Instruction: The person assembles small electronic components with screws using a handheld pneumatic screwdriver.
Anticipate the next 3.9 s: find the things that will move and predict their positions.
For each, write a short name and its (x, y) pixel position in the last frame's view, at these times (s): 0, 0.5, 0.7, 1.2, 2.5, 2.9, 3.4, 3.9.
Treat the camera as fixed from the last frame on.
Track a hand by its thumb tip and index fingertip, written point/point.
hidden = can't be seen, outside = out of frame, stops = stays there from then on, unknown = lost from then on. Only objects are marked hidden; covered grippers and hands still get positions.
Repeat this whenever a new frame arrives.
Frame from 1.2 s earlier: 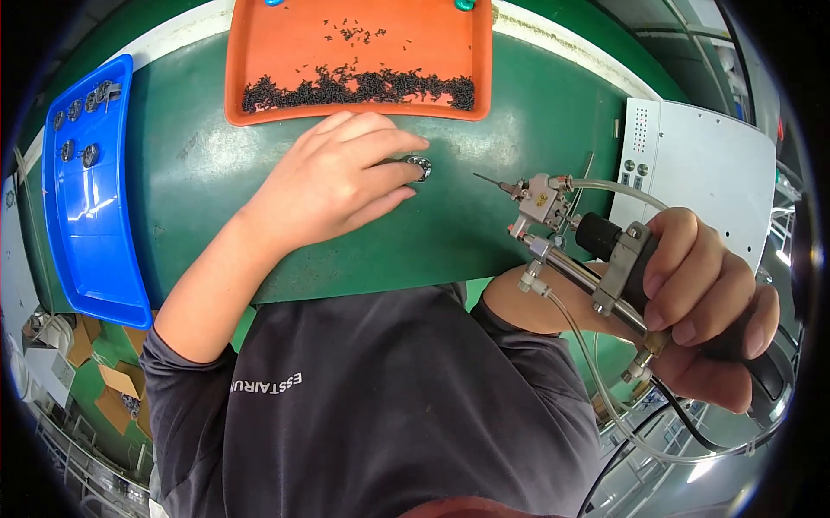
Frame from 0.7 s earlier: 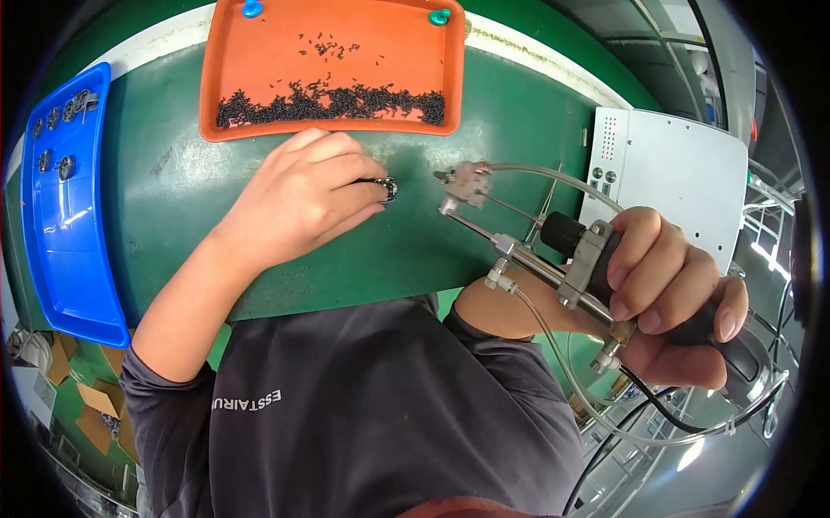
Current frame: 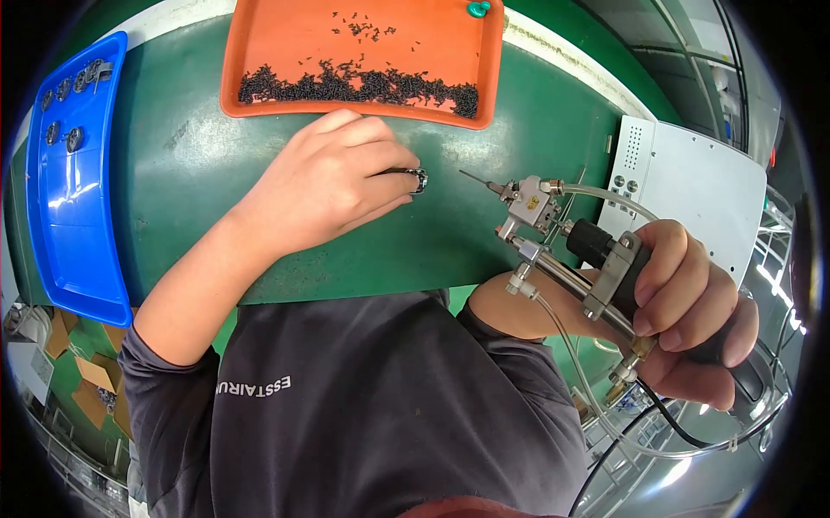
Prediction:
handheld pneumatic screwdriver: (622, 272) (616, 267) (619, 268) (639, 290) (649, 268) (640, 268) (643, 265) (684, 327)
right hand: (710, 423)/(729, 363) (707, 423)/(722, 360) (706, 424)/(733, 357) (711, 449)/(755, 394) (734, 436)/(753, 366) (734, 432)/(759, 359) (726, 436)/(752, 364) (732, 409)/(790, 316)

